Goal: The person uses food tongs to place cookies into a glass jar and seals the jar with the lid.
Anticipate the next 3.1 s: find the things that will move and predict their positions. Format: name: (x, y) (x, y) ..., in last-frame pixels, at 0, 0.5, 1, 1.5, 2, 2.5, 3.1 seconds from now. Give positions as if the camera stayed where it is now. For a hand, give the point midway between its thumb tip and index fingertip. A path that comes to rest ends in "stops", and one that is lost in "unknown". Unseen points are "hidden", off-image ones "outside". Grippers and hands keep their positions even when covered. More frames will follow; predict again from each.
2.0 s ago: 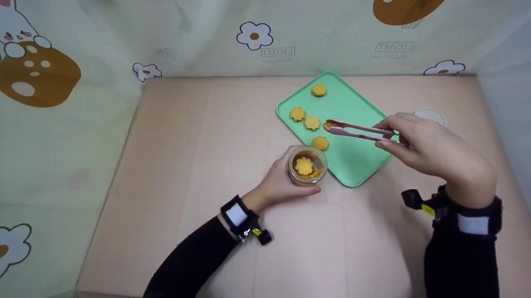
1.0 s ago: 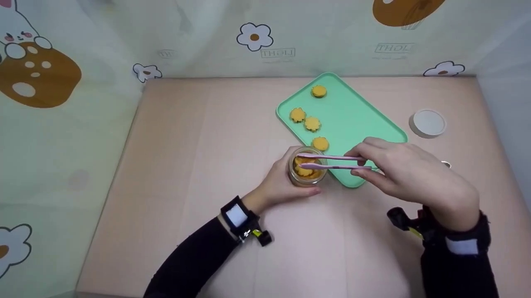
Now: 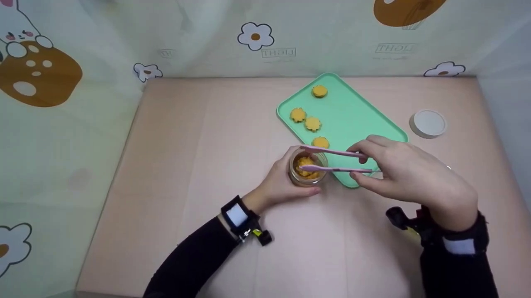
pink-tipped metal food tongs: (365, 163) (375, 147) (370, 120) (360, 110) (352, 104) (351, 105) (354, 113)
right hand: (349, 169) (365, 150) (362, 122) (349, 109) (342, 102) (340, 103) (343, 114)

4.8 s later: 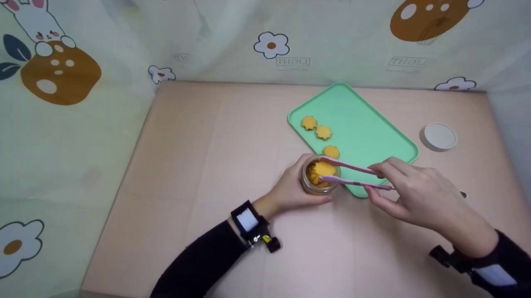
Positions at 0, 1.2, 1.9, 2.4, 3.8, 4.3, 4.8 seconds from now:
pink-tipped metal food tongs: (384, 180) (398, 150) (380, 155) (376, 160) (387, 152) (412, 141) (393, 176)
yellow flower-shaped cookie: (331, 152) (331, 152) (331, 152) (331, 152) (341, 140) (348, 118) (329, 170)
right hand: (368, 185) (381, 152) (366, 156) (362, 160) (378, 154) (396, 141) (379, 179)

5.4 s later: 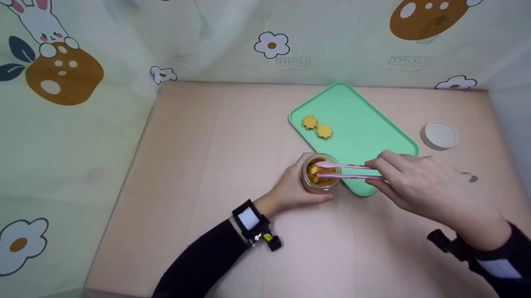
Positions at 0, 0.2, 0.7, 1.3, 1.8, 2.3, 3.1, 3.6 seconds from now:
pink-tipped metal food tongs: (378, 172) (374, 171) (378, 171) (379, 160) (376, 133) (353, 119) (348, 124) (349, 128)
right hand: (366, 176) (363, 174) (363, 174) (361, 164) (360, 136) (338, 121) (334, 126) (335, 132)

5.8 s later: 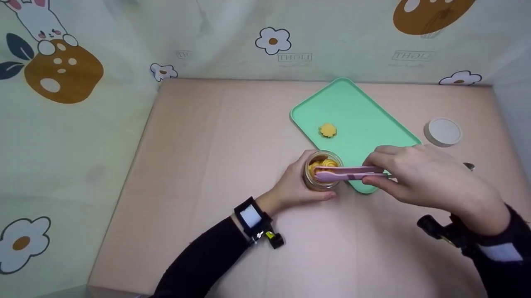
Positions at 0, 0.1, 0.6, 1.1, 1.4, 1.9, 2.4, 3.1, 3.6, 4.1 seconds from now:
pink-tipped metal food tongs: (380, 173) (379, 171) (382, 167) (382, 142) (385, 127) (380, 129) (373, 133) (369, 139) (370, 140) (391, 134)
right hand: (364, 179) (362, 179) (362, 174) (365, 147) (368, 129) (363, 130) (358, 133) (353, 141) (357, 143) (371, 142)

